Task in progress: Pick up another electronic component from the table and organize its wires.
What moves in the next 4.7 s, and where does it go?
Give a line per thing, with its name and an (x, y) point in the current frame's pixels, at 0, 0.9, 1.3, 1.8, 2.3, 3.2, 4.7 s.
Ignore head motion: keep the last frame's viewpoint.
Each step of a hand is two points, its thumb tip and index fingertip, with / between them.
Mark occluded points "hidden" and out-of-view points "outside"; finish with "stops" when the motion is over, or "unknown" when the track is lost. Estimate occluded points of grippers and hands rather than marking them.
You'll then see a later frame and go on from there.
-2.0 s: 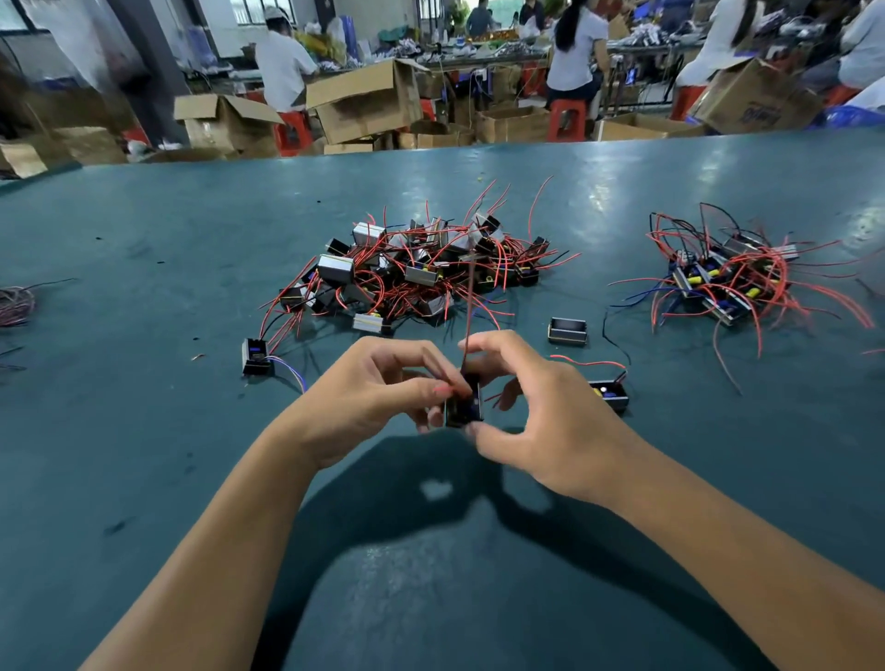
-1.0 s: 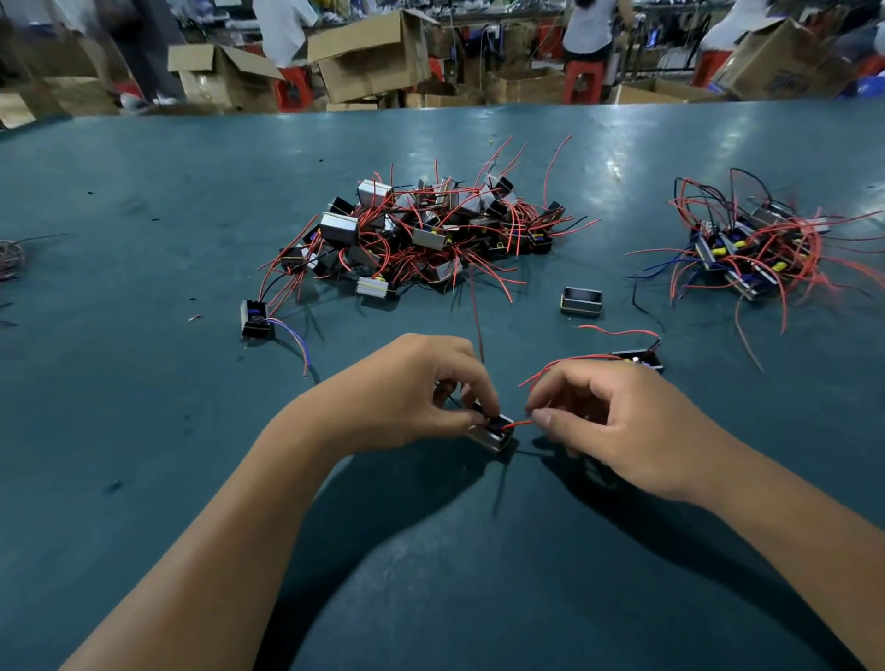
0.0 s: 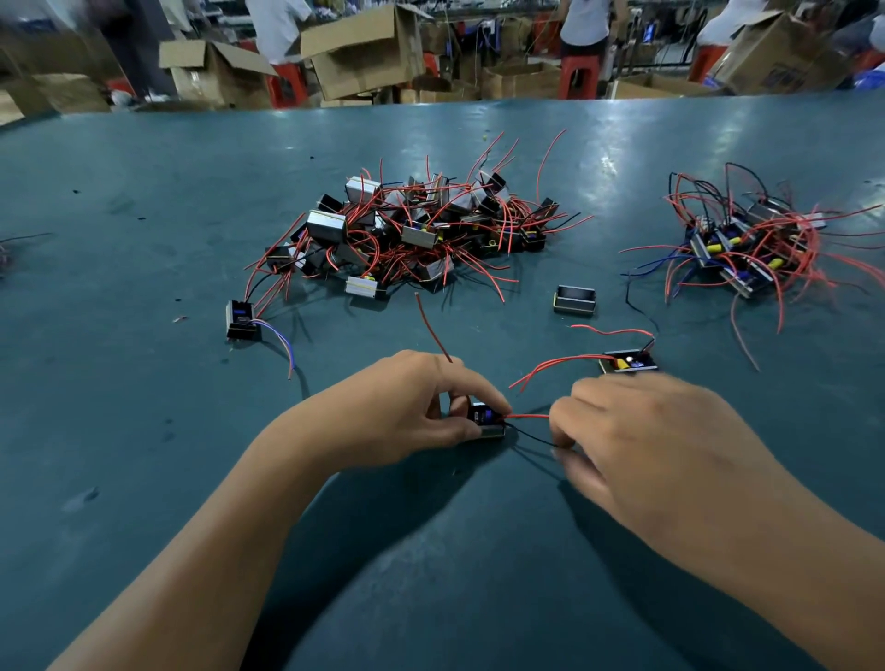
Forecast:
left hand: (481, 428)/(511, 413) (452, 412)/(488, 391) (533, 406)/(532, 406) (520, 401)/(516, 411) (520, 398)/(517, 413) (503, 391)/(503, 402) (525, 386)/(504, 399)
right hand: (569, 466)/(580, 459) (558, 399)/(577, 409) (547, 398)/(557, 397) (581, 384)/(593, 393) (555, 386)/(562, 394) (581, 378)/(590, 386) (542, 399)/(550, 412)

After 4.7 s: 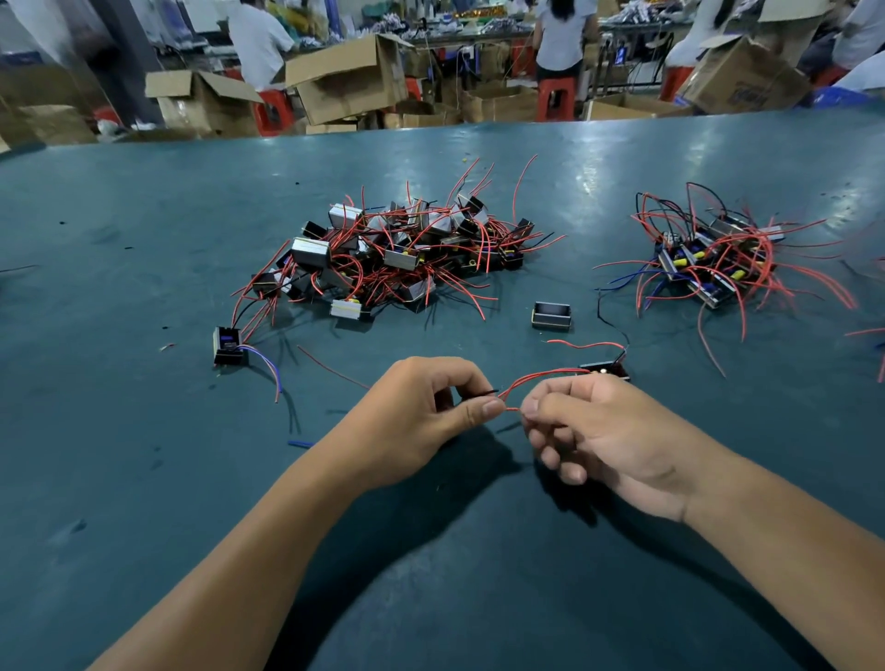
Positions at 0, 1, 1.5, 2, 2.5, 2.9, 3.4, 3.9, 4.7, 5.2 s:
black module with blue, brown, red and black wires: hidden (443, 426) (429, 417) (415, 408) (402, 399) (402, 399) (402, 399) (402, 399) (402, 399) (447, 416)
black module with yellow part and red and black wires: (604, 372) (598, 372) (596, 373) (556, 418) (558, 422) (553, 428) (552, 429) (541, 428) (554, 448) (555, 447)
left hand: (502, 401)/(483, 414) (492, 389)/(476, 411) (477, 384)/(462, 400) (461, 368)/(456, 368) (539, 480)/(552, 427) (513, 397)/(515, 404) (515, 401)/(528, 411) (493, 358)/(502, 362) (442, 337)/(450, 346) (473, 377)/(488, 384)
right hand: (519, 413)/(526, 425) (543, 386)/(543, 386) (567, 362)/(612, 358) (585, 386)/(551, 373) (543, 440)/(540, 412) (551, 432)/(531, 399) (518, 361)/(510, 370) (512, 371)/(515, 380) (522, 359)/(529, 377) (520, 359)/(520, 374)

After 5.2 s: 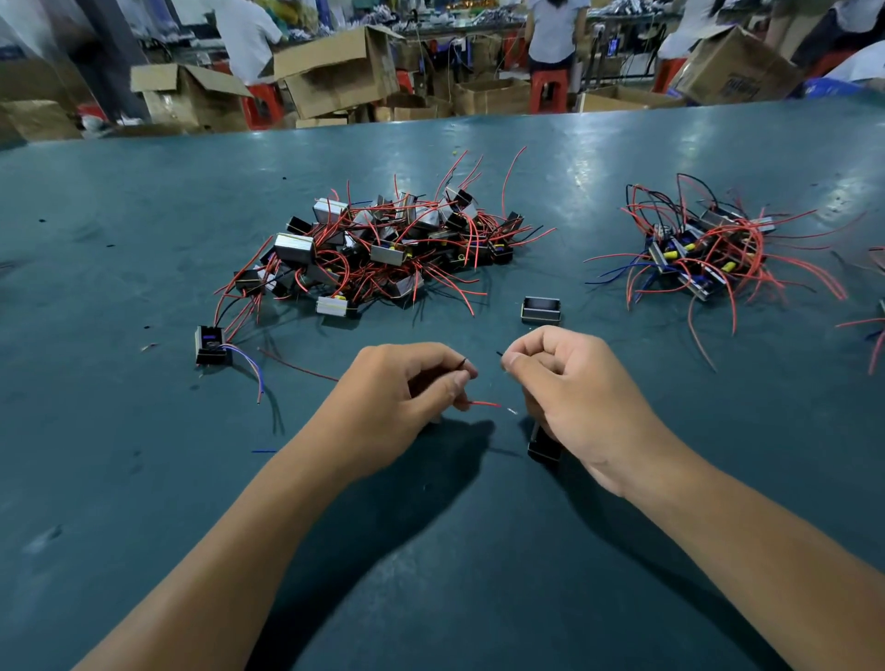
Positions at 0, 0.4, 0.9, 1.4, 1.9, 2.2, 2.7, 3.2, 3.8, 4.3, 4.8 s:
black module with blue, brown, red and black wires: (433, 415) (441, 425) (445, 427) (445, 427) (446, 427) (447, 427) (444, 424) stops
black module with yellow part and red and black wires: (545, 444) (534, 444) (532, 439) (530, 434) (528, 430) (529, 429) hidden hidden hidden hidden hidden
left hand: (461, 375)/(475, 381) (480, 380)/(467, 391) (475, 372)/(470, 386) (475, 377)/(477, 387) (471, 371)/(482, 358) (475, 362)/(478, 360) (473, 363)/(466, 384) (459, 373)/(452, 394) (476, 371)/(471, 371) (473, 376)/(456, 406) (470, 388)/(476, 368)
right hand: (508, 355)/(509, 371) (493, 365)/(488, 378) (493, 364)/(491, 377) (486, 365)/(491, 375) (489, 364)/(491, 373) (484, 367)/(489, 376) (480, 381)/(491, 388) (479, 385)/(487, 389) (482, 393)/(491, 399) (476, 397)/(484, 399) (483, 386)/(494, 394)

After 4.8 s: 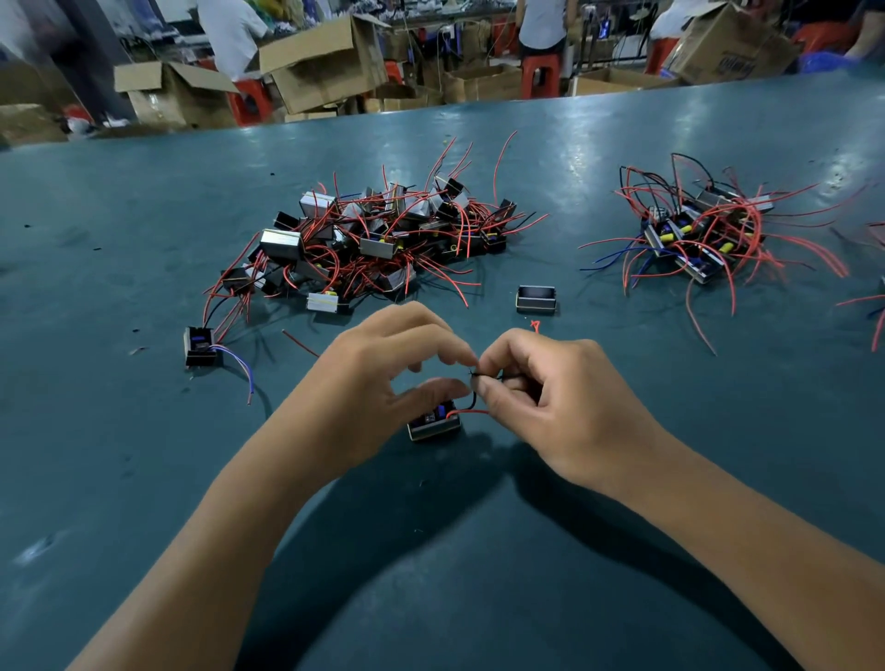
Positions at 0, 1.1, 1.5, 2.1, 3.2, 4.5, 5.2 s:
black module with blue, brown, red and black wires: (433, 421) (443, 423) (446, 426) (449, 427) (462, 418) (448, 414) (452, 420)
black module with yellow part and red and black wires: hidden hidden (537, 431) hidden (546, 413) (518, 433) (520, 420)
left hand: (464, 384)/(470, 363) (469, 366)/(469, 362) (468, 365)/(483, 352) (477, 363)/(472, 373) (516, 406)/(520, 385) (461, 361)/(462, 372) (471, 374)/(469, 388)
right hand: (478, 382)/(489, 389) (483, 377)/(498, 389) (486, 368)/(492, 380) (480, 379)/(492, 390) (599, 380)/(626, 396) (487, 396)/(493, 413) (496, 363)/(487, 374)

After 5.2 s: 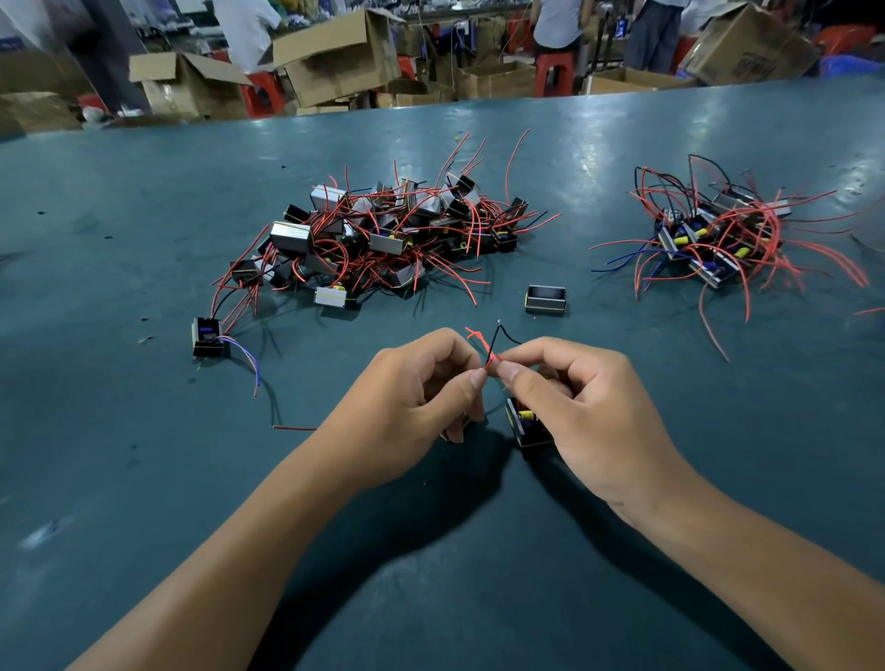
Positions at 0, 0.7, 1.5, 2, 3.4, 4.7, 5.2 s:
black module with blue, brown, red and black wires: (458, 419) (461, 432) (462, 433) (462, 433) (465, 448) (474, 469) (481, 471)
black module with yellow part and red and black wires: (527, 422) (529, 422) (533, 398) (530, 408) (535, 418) (535, 415) (547, 409)
left hand: (478, 373)/(475, 387) (493, 375)/(484, 388) (496, 361)/(486, 365) (471, 381)/(451, 402) (486, 393)/(475, 411) (481, 410)/(478, 400) (496, 394)/(483, 393)
right hand: (504, 364)/(495, 375) (503, 362)/(496, 366) (492, 384)/(489, 386) (483, 394)/(483, 405) (487, 410)/(487, 417) (488, 424)/(485, 430) (494, 393)/(496, 403)

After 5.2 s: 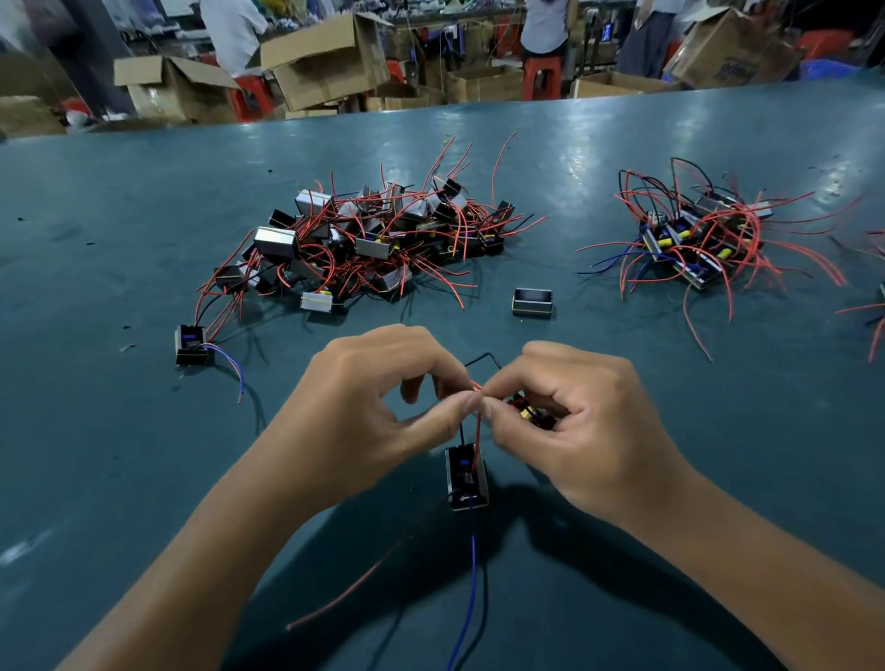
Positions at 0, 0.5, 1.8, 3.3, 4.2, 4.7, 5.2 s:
black module with blue, brown, red and black wires: (467, 476) (469, 466) (474, 470) (437, 444) (439, 424) (403, 419) (436, 439)
black module with yellow part and red and black wires: (532, 412) (532, 403) (532, 414) (533, 441) (526, 454) (522, 440) (513, 413)
left hand: (481, 398)/(468, 398) (461, 377)/(469, 398) (475, 378)/(471, 400) (481, 389)/(470, 395) (471, 452)/(454, 414) (434, 442)/(411, 414) (464, 439)/(440, 420)
right hand: (479, 397)/(482, 407) (487, 389)/(490, 402) (487, 391)/(487, 404) (504, 359)/(520, 382) (536, 459)/(490, 420) (520, 468)/(561, 433) (479, 433)/(505, 388)

